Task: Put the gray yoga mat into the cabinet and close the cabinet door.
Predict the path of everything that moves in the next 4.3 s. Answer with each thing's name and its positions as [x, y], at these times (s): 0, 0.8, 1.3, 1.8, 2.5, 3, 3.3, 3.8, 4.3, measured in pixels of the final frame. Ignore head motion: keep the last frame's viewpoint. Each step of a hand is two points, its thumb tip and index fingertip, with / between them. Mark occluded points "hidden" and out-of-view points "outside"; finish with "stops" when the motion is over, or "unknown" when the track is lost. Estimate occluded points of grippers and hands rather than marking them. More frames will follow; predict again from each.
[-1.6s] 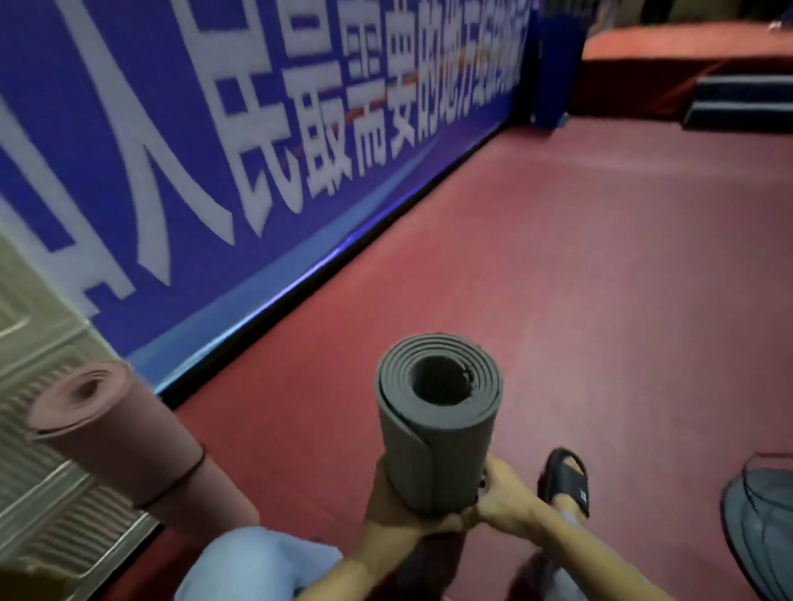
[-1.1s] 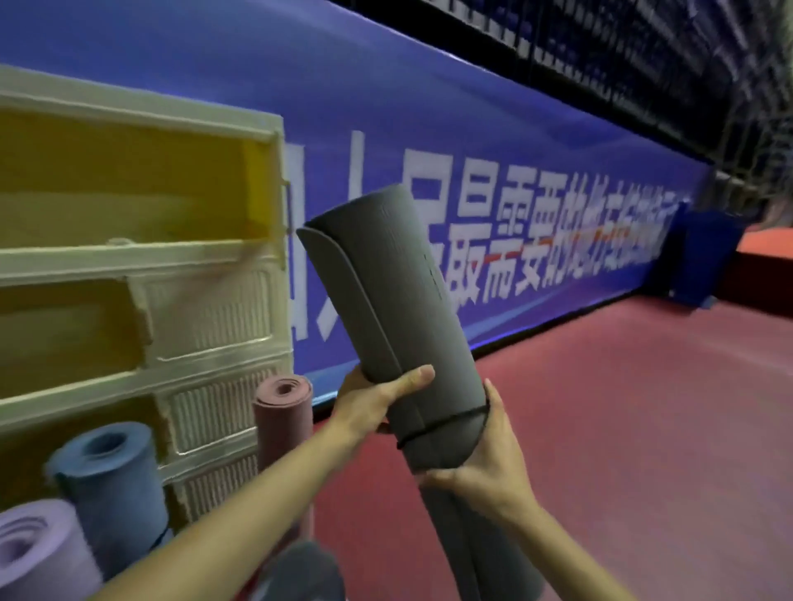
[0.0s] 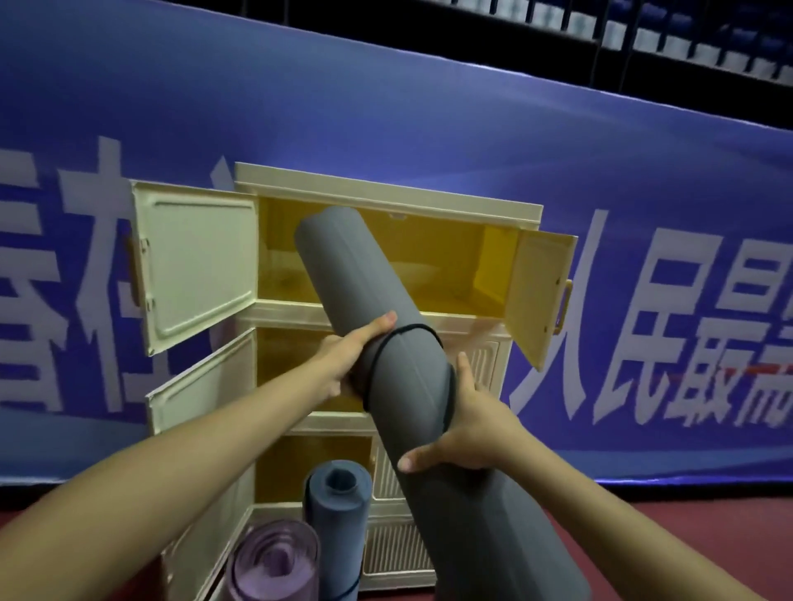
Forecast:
gray yoga mat: [415, 390] [474, 339] [470, 335] [428, 328] [423, 310] [404, 272] [378, 274] [380, 282] [398, 280]
left hand: [401, 314]/[366, 339] [416, 295]/[385, 306] [391, 337]/[417, 271] [364, 319]/[389, 271] [351, 285]/[390, 257] [334, 291]/[339, 262] [348, 288]/[337, 279] [361, 298]/[349, 263] [410, 295]/[392, 269]
right hand: [400, 463]/[464, 345] [496, 341]/[481, 297] [503, 342]/[477, 291] [511, 348]/[509, 306] [485, 345]/[483, 308] [523, 265]/[515, 261] [479, 296]/[499, 257] [454, 301]/[457, 276] [435, 288]/[442, 274]

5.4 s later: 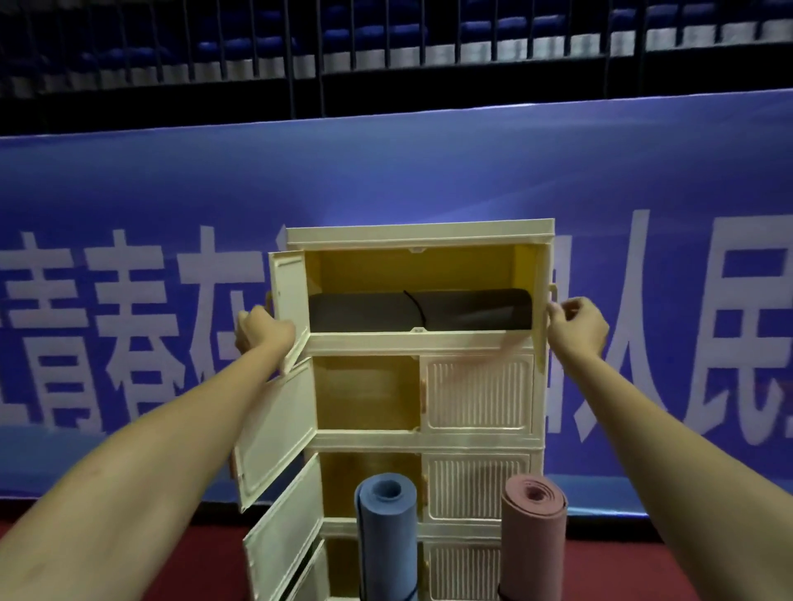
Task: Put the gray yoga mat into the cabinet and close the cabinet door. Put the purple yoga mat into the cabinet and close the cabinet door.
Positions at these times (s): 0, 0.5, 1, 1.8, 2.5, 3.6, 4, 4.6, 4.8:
purple yoga mat: hidden hidden hidden outside outside [298, 590] [313, 460] [339, 430] [343, 454]
cream ribbed cabinet door: [289, 304] [354, 294] [362, 288] hidden hidden [358, 290] stops
cream ribbed cabinet door: [549, 297] [487, 288] [486, 284] hidden hidden [481, 287] stops
left hand: [284, 323]/[264, 315] [404, 298]/[400, 302] [415, 303]/[419, 301] outside outside outside/[261, 547] [322, 503]/[287, 444] [341, 454]/[336, 422] [351, 457]/[345, 447]
right hand: [554, 304]/[560, 308] [449, 294]/[446, 299] [418, 296]/[415, 300] outside outside [275, 579]/[328, 501] [388, 377]/[384, 396] [420, 389]/[424, 390] [426, 404]/[429, 407]

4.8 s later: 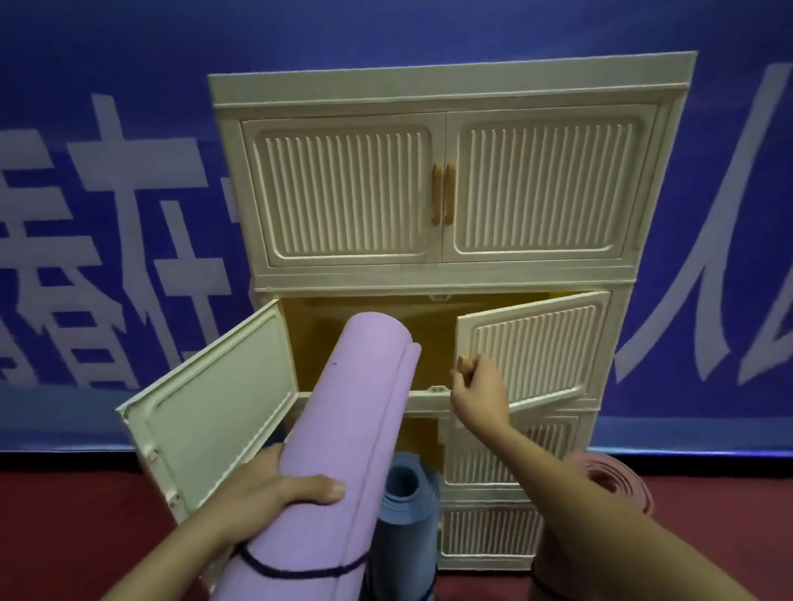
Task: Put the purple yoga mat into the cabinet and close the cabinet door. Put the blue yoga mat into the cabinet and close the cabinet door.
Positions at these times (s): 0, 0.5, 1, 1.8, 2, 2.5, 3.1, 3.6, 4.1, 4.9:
purple yoga mat: [335, 483] [377, 529] [430, 420] [437, 371] [440, 360] [444, 356] [453, 368] [453, 368] hidden hidden
blue yoga mat: [404, 533] [404, 533] [404, 533] [404, 533] [404, 533] [404, 533] [404, 533] [404, 533] [404, 533] [416, 599]
pink yoga mat: [595, 508] [595, 508] [595, 508] [595, 508] [595, 508] [595, 508] [595, 508] [595, 508] [595, 508] outside
cream ribbed cabinet door: [213, 409] [213, 409] [213, 409] [213, 409] [213, 409] [213, 409] [213, 409] [326, 408] [364, 352] [361, 360]
cream ribbed cabinet door: [533, 353] [636, 401] [666, 378] [666, 378] [666, 378] [666, 378] [666, 378] [606, 389] [529, 345] [524, 344]
left hand: [349, 502]/[339, 460] [460, 453]/[407, 430] [502, 405]/[463, 382] [426, 409]/[407, 352] [427, 387]/[413, 341] [413, 383]/[391, 371] [392, 378]/[369, 332] [364, 389]/[345, 387] [449, 338]/[455, 341] [476, 578]/[426, 481]
right hand: [456, 369]/[461, 375] [662, 489]/[681, 494] [534, 423]/[530, 348] [504, 383]/[493, 327] [507, 375]/[502, 324] [497, 383]/[492, 334] [556, 364]/[564, 307] [614, 401]/[620, 408] [445, 346]/[440, 345] [541, 563]/[565, 518]

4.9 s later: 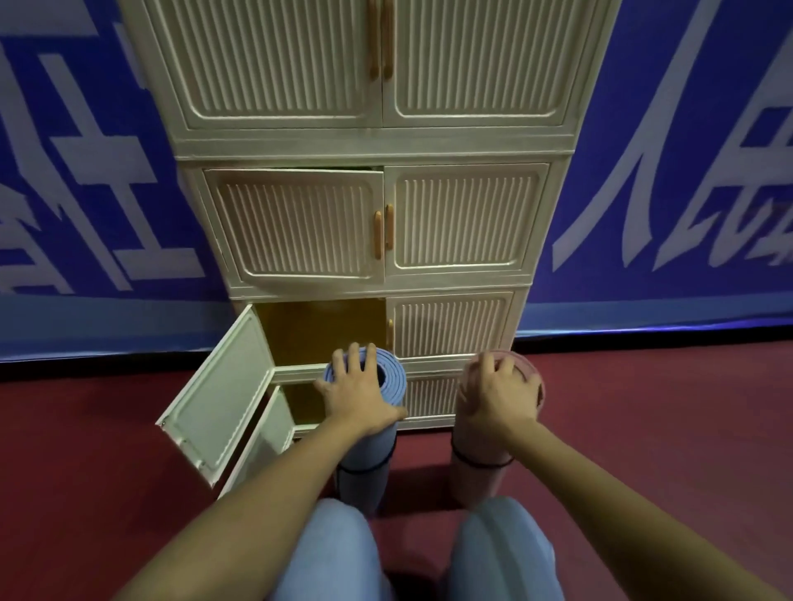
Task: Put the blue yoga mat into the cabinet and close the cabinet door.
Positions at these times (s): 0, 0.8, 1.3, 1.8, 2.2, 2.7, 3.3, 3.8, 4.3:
blue yoga mat: [365, 440] [366, 439] [377, 437] [362, 430] [366, 427] [364, 434] [372, 444] [397, 392] [399, 396]
pink yoga mat: [487, 434] [422, 553] stops
cream ribbed cabinet door: [449, 325] [449, 325] [449, 325] [453, 326] [455, 331] [504, 374] [535, 372] stops
left hand: [411, 410]/[370, 343] [393, 347]/[362, 338] [409, 367]/[366, 333] [373, 346]/[333, 317] [390, 342]/[347, 311] [414, 389]/[356, 325] [413, 405]/[378, 347] [354, 323]/[327, 321] [334, 355]/[343, 371]
right hand: [465, 395]/[487, 362] [393, 314]/[393, 316] [363, 258]/[367, 251] [384, 333]/[391, 338] [393, 357]/[399, 359] [500, 425]/[499, 433] [414, 443]/[437, 426] [398, 451]/[448, 380] [412, 411]/[420, 361]

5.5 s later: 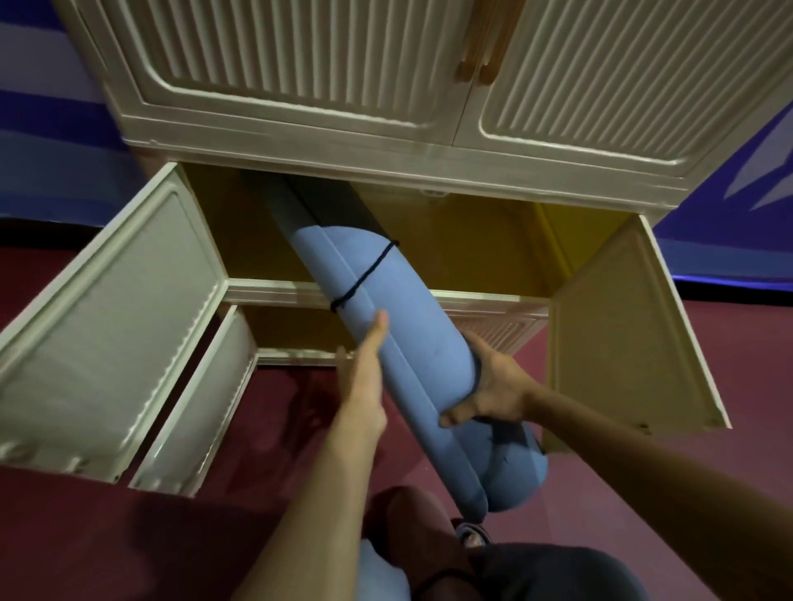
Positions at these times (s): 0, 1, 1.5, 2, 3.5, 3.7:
blue yoga mat: [396, 328] [408, 266] [412, 233] [398, 252] [449, 266] hidden
cream ribbed cabinet door: [105, 335] [105, 335] [105, 335] [105, 335] [280, 282] [303, 244]
cream ribbed cabinet door: [632, 341] [632, 341] [632, 341] [632, 341] [558, 295] [525, 260]
left hand: [390, 306]/[382, 336] [459, 248]/[440, 286] [402, 250]/[371, 244] [345, 282]/[316, 262] [379, 304]/[374, 327] [420, 228]/[425, 233]
right hand: [442, 421]/[448, 328] [491, 335]/[494, 248] [475, 286]/[483, 215] [480, 291]/[480, 224] [558, 283]/[546, 311] [495, 237]/[463, 247]

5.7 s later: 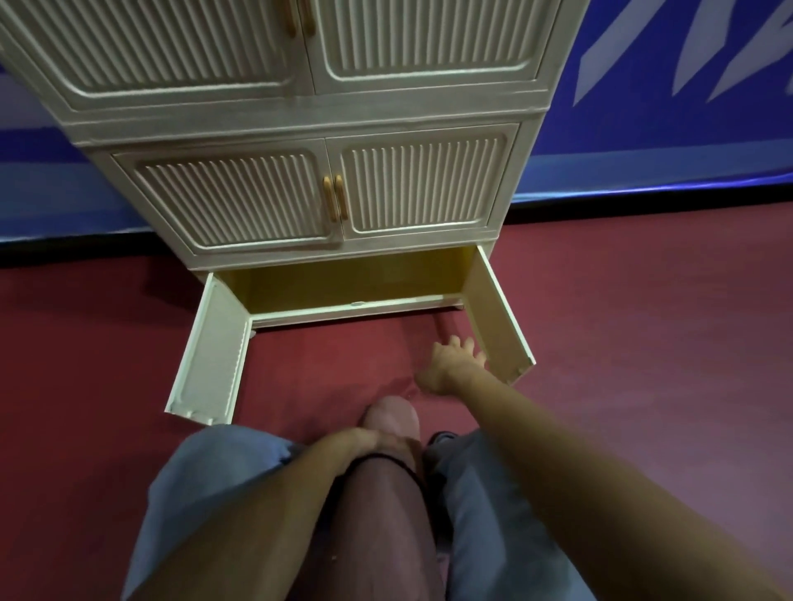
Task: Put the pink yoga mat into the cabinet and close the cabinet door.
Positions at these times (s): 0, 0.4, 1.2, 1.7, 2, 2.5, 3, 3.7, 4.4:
pink yoga mat: [384, 502] [370, 421] [381, 323] [364, 299] [364, 289] [371, 289] [368, 286] [357, 287] [352, 275]
left hand: [418, 422]/[383, 443] [354, 337]/[326, 357] [317, 271]/[317, 295] [308, 270]/[303, 304] [312, 270]/[315, 298] [326, 270]/[327, 289] [319, 280]/[326, 293] [329, 280]/[329, 292] [301, 316]/[293, 329]
right hand: [415, 376]/[439, 348] [404, 354]/[426, 378] [469, 303]/[445, 323] [463, 281]/[451, 299] [446, 281]/[443, 278] [441, 269]/[459, 275] [426, 272]/[447, 302] [409, 280]/[413, 286] [412, 308]/[415, 305]

